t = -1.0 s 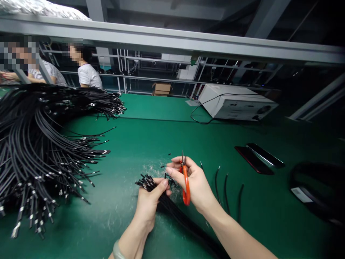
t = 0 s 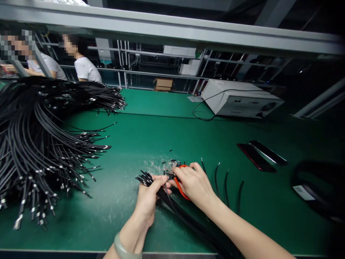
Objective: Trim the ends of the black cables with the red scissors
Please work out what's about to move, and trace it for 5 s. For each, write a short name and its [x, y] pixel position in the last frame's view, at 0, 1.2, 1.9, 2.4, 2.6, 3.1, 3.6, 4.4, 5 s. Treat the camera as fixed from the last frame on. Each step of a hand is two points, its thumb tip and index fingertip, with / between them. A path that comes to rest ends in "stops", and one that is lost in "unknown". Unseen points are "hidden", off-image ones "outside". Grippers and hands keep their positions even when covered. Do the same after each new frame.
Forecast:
red-handled scissors: [178, 183] [187, 179] [182, 175] [187, 176] [187, 176] [183, 189] [177, 191] [198, 197] [195, 186]
left hand: [166, 175]/[167, 177] [168, 176]/[168, 176] [169, 178]/[167, 178] [170, 178]/[171, 179] [170, 178]/[172, 178] [172, 181]/[168, 184] [173, 182]/[168, 182] [172, 183]/[171, 184] [174, 181]/[174, 184]
right hand: [170, 177]/[176, 175] [177, 179]/[180, 171] [166, 167]/[165, 170] [172, 169]/[171, 171] [171, 171]/[172, 174] [170, 174]/[172, 176] [173, 180]/[173, 185] [181, 181]/[177, 180] [182, 174]/[182, 175]

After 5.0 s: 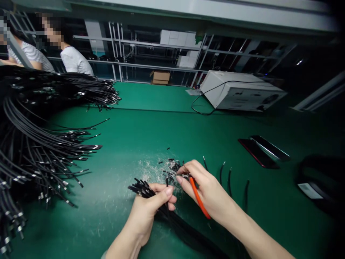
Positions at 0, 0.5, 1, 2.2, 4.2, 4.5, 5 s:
red-handled scissors: [195, 191] [181, 186] [182, 186] [187, 186] [281, 199] [229, 179] [183, 167]
small bundle of black cables: [175, 222] [176, 224] [176, 225] [177, 222] [187, 220] [181, 217] [177, 216]
left hand: [172, 187]/[171, 189] [170, 185]/[168, 190] [171, 186]/[168, 190] [170, 186]/[163, 183] [167, 185]/[164, 176] [168, 184]/[165, 181] [167, 183]/[167, 180]
right hand: [180, 177]/[180, 179] [181, 179]/[175, 176] [183, 179]/[181, 182] [170, 178]/[172, 180] [271, 176]/[300, 201] [221, 164]/[220, 161] [167, 157]/[171, 163]

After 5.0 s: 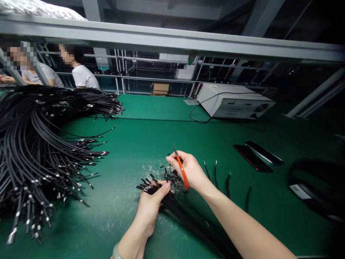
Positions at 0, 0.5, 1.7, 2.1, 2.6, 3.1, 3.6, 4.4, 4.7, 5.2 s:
red-handled scissors: [182, 169] [182, 172] [187, 189] [182, 191] [181, 185] [183, 187] [185, 183] [185, 183] [188, 185] [187, 193]
right hand: [168, 161]/[171, 166] [172, 164]/[177, 167] [174, 183]/[181, 180] [175, 183]/[178, 183] [181, 178]/[180, 181] [180, 178]/[181, 181] [166, 177]/[167, 181] [171, 179]/[173, 181] [173, 173]/[173, 180] [179, 183]/[182, 182]

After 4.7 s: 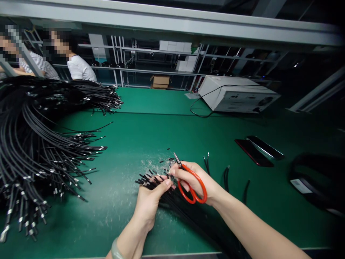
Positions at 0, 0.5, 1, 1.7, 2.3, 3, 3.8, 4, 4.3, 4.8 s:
red-handled scissors: [189, 181] [187, 187] [182, 181] [188, 178] [191, 178] [200, 179] [187, 188] [195, 185] [193, 192] [188, 185]
small bundle of black cables: [177, 209] [178, 209] [179, 209] [179, 208] [180, 209] [184, 212] [184, 206] stops
left hand: [170, 180]/[169, 179] [170, 179]/[169, 178] [170, 180]/[169, 181] [170, 180]/[169, 178] [173, 182]/[178, 183] [176, 182]/[181, 185] [176, 177]/[176, 179] stops
right hand: [173, 168]/[173, 175] [179, 178]/[182, 177] [181, 173]/[183, 177] [172, 169]/[171, 173] [173, 173]/[178, 181] [180, 170]/[176, 174] [178, 171]/[181, 177] [182, 172]/[183, 175] [185, 180]/[190, 182] [188, 175]/[189, 180]

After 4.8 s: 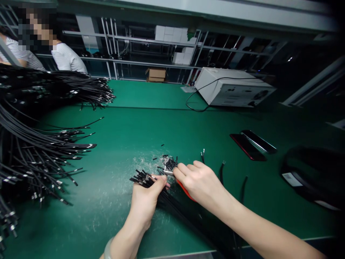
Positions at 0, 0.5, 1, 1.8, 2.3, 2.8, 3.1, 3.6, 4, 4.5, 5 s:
red-handled scissors: [181, 183] [189, 179] [201, 205] [195, 177] [189, 179] [230, 182] [183, 180] [182, 157] [180, 171] [182, 184] [181, 184]
left hand: [166, 174]/[166, 180] [169, 177]/[171, 177] [172, 182]/[170, 174] [169, 177]/[171, 182] [171, 179]/[172, 182] [170, 178]/[169, 179] [171, 178]/[171, 178] [165, 173]/[171, 176] [166, 174]/[171, 176] [165, 173]/[169, 178] [165, 174]/[168, 176]
right hand: [181, 173]/[182, 178] [170, 168]/[171, 174] [180, 195]/[190, 200] [175, 166]/[173, 167] [169, 166]/[170, 168] [227, 165]/[233, 168] [167, 166]/[168, 168] [165, 148]/[169, 154] [163, 159]/[164, 168] [170, 172]/[170, 173] [174, 174]/[176, 175]

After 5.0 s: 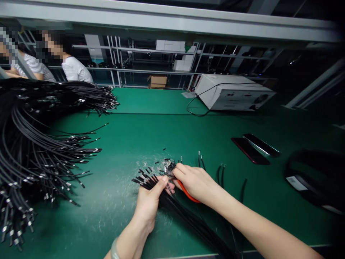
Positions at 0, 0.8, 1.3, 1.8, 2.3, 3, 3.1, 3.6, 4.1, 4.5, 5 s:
red-handled scissors: [182, 187] [183, 183] [185, 175] [186, 175] [187, 175] [183, 179] [184, 183] [183, 183] [184, 176] [185, 181] [184, 179]
left hand: [167, 176]/[170, 178] [166, 177]/[169, 178] [166, 176]/[169, 177] [168, 177]/[172, 178] [168, 178]/[173, 180] [173, 181]/[170, 186] stops
right hand: [176, 177]/[178, 178] [177, 174]/[179, 175] [169, 165]/[173, 174] [170, 169]/[171, 175] [170, 168]/[176, 177] [163, 174]/[169, 177] [164, 175]/[171, 178] [171, 171]/[173, 176] [166, 166]/[171, 173] [171, 176]/[171, 178] [171, 175]/[174, 181]

